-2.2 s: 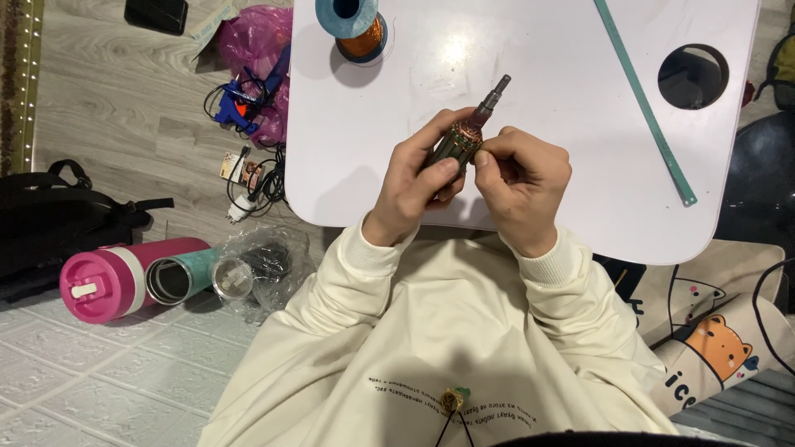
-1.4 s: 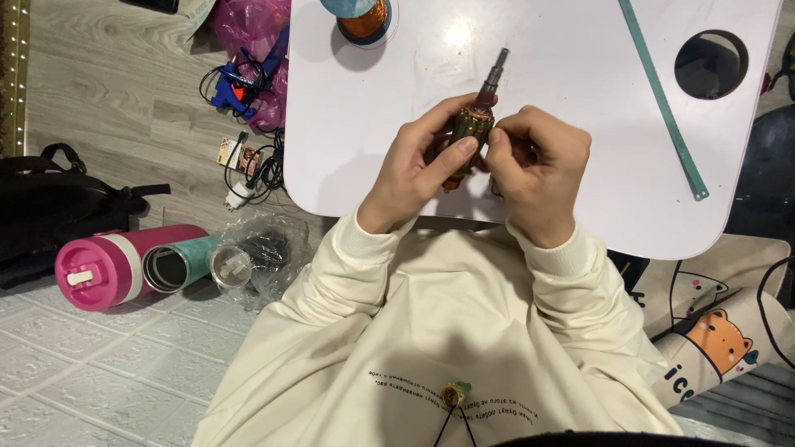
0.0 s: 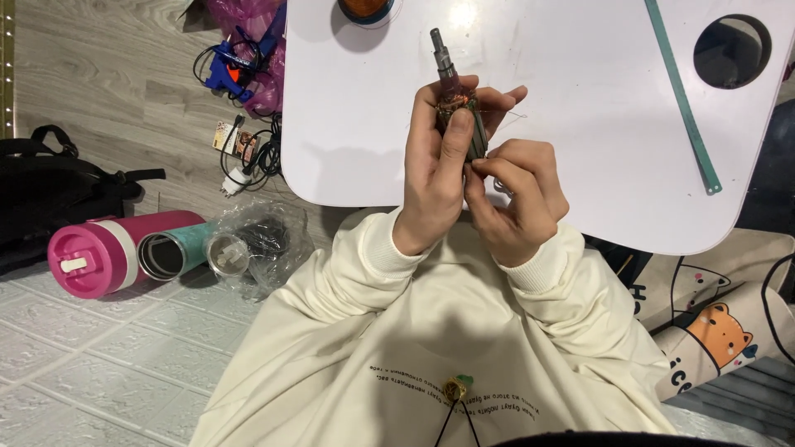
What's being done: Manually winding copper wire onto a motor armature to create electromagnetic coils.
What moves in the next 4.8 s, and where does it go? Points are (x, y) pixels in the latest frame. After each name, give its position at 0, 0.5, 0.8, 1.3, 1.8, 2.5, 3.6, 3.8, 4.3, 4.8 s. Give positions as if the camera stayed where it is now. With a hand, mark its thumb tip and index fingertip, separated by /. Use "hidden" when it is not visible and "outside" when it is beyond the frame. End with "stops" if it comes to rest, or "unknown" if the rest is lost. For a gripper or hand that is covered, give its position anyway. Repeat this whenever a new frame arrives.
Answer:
motor armature with copper windings: (461, 117) (457, 123) (458, 125) (456, 127) (456, 131) (449, 131) (465, 133) (467, 139) (472, 152) (470, 152)
left hand: (466, 119)/(476, 84) (463, 126)/(470, 88) (466, 129)/(470, 90) (464, 129)/(466, 91) (467, 134)/(462, 95) (453, 131)/(454, 93) (475, 135)/(482, 102) (473, 136)/(485, 106) (459, 159)/(494, 116) (473, 170)/(495, 125)
right hand: (471, 168)/(480, 161) (465, 173)/(477, 167) (466, 170)/(480, 173) (466, 173)/(481, 167) (467, 174)/(476, 173) (465, 190)/(464, 175) (484, 145)/(492, 139) (503, 134)/(504, 138) (509, 144)/(509, 150) (500, 158)/(501, 161)

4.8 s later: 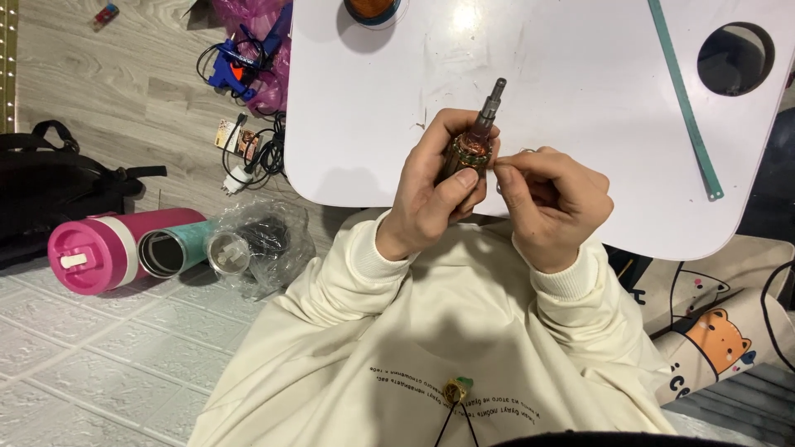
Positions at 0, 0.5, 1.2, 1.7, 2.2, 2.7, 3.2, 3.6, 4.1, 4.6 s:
left hand: (471, 172)/(493, 126) (470, 164)/(497, 110) (472, 175)/(503, 134) (478, 174)/(501, 135) (484, 177)/(502, 141) (486, 179)/(502, 145) (489, 184)/(503, 151) (479, 173)/(506, 136) (484, 153)/(508, 110) (476, 165)/(494, 122)
right hand: (498, 160)/(500, 163) (496, 160)/(501, 163) (498, 164)/(499, 169) (496, 162)/(499, 168) (493, 165)/(494, 170) (493, 165)/(494, 173) (491, 165)/(495, 173) (498, 161)/(501, 168) (515, 150)/(525, 165) (498, 161)/(499, 178)

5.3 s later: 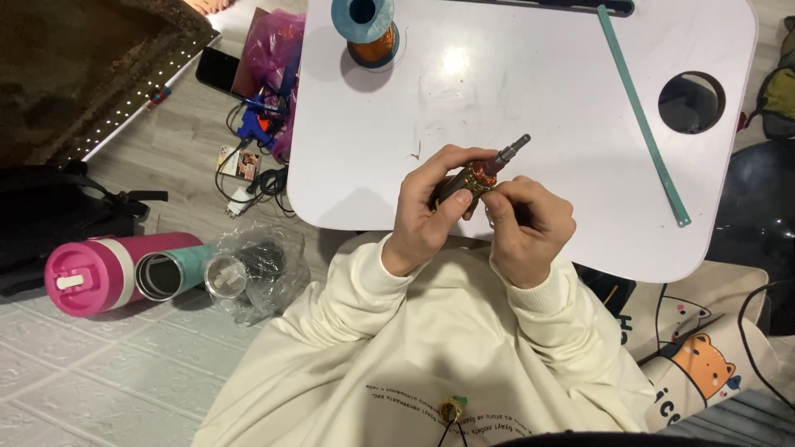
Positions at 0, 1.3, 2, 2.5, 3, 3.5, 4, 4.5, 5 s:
motor armature with copper windings: (472, 180) (472, 176) (481, 172) (476, 176) (472, 179) (472, 178) (468, 176) (439, 186) (429, 169)
left hand: (469, 189)/(489, 150) (469, 184)/(486, 154) (478, 180)/(496, 141) (474, 186)/(493, 155) (470, 180)/(494, 157) (472, 185)/(494, 160) (471, 191)/(491, 172) (433, 169)/(462, 163) (426, 161)/(457, 138)
right hand: (484, 185)/(486, 203) (484, 182)/(487, 196) (487, 179)/(489, 195) (484, 182)/(488, 198) (486, 182)/(487, 200) (487, 183)/(487, 199) (479, 184)/(482, 198) (468, 190)/(466, 187) (455, 175)/(453, 175)

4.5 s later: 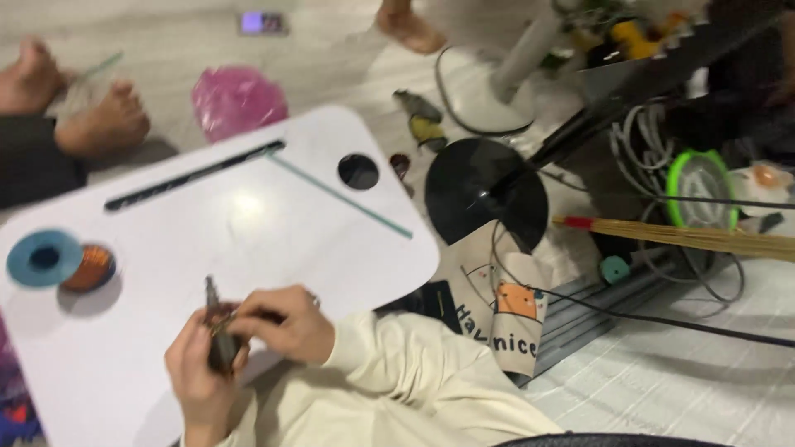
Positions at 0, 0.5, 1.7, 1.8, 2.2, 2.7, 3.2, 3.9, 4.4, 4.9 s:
motor armature with copper windings: (222, 339) (201, 333) (233, 309) (239, 309) (194, 328) (201, 331) (238, 309) (243, 314) (245, 318) (246, 322)
left hand: (203, 331)/(232, 307) (189, 332)/(213, 293) (218, 314)/(231, 283) (220, 316)/(233, 286) (188, 320)/(201, 300) (194, 334)/(211, 302) (220, 311)/(233, 287) (236, 321)/(245, 283) (239, 325)/(253, 289) (236, 325)/(250, 295)
right hand: (238, 327)/(236, 326) (218, 325)/(217, 326) (240, 312)/(254, 323) (244, 310)/(251, 317) (218, 330)/(215, 328) (223, 332)/(220, 330) (257, 304)/(258, 311) (258, 307)/(268, 316) (269, 311)/(278, 318) (270, 316)/(278, 317)

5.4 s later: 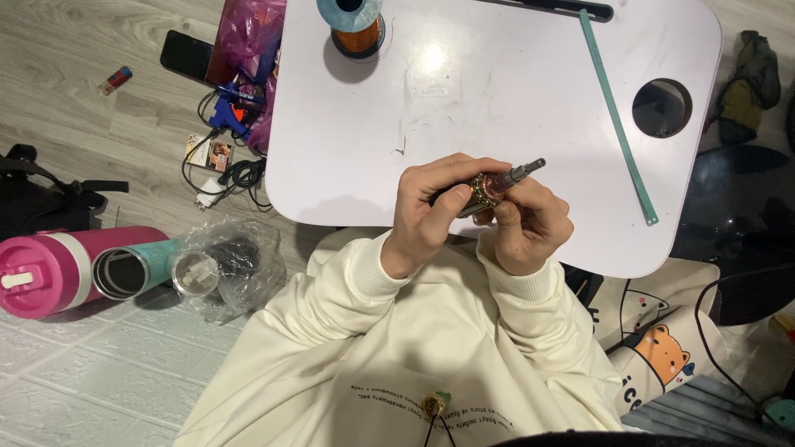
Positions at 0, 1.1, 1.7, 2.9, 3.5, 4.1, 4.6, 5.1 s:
motor armature with copper windings: (476, 194) (474, 178) (476, 174) (472, 166) (474, 164) (463, 162) (468, 172) (463, 177)
left hand: (471, 187)/(505, 170) (474, 179)/(496, 150) (475, 178)/(494, 147) (468, 175)/(489, 137) (477, 184)/(501, 144) (466, 164)/(484, 131) (466, 182)/(490, 142) (475, 192)/(489, 156)
right hand: (499, 202)/(495, 202) (491, 187)/(490, 200) (490, 181)/(487, 195) (491, 173)/(488, 188) (498, 179)/(495, 182) (479, 171)/(475, 188) (487, 180)/(479, 196) (489, 184)/(483, 198)

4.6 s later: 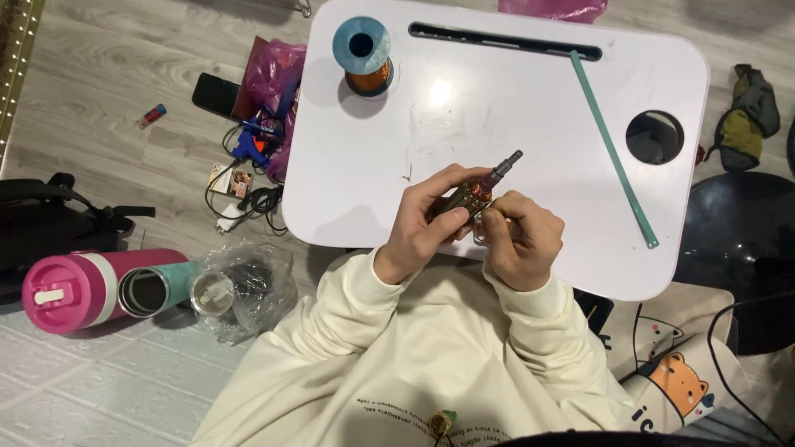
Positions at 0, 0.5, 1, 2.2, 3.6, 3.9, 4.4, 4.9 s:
motor armature with copper windings: (468, 199) (465, 203) (471, 198) (484, 187) stops
left hand: (467, 207)/(488, 171) (476, 217)/(488, 184) (467, 207)/(492, 181) (483, 176)/(498, 164) (479, 204)/(500, 170) (480, 206)/(499, 171) (479, 200)/(497, 171) (491, 191)/(504, 166)
right hand: (486, 205)/(480, 220) (488, 209)/(484, 222) (491, 206)/(488, 220) (505, 185)/(500, 203) (500, 198)/(497, 216) (503, 199)/(497, 219) (498, 199)/(492, 219) (506, 196)/(498, 215)

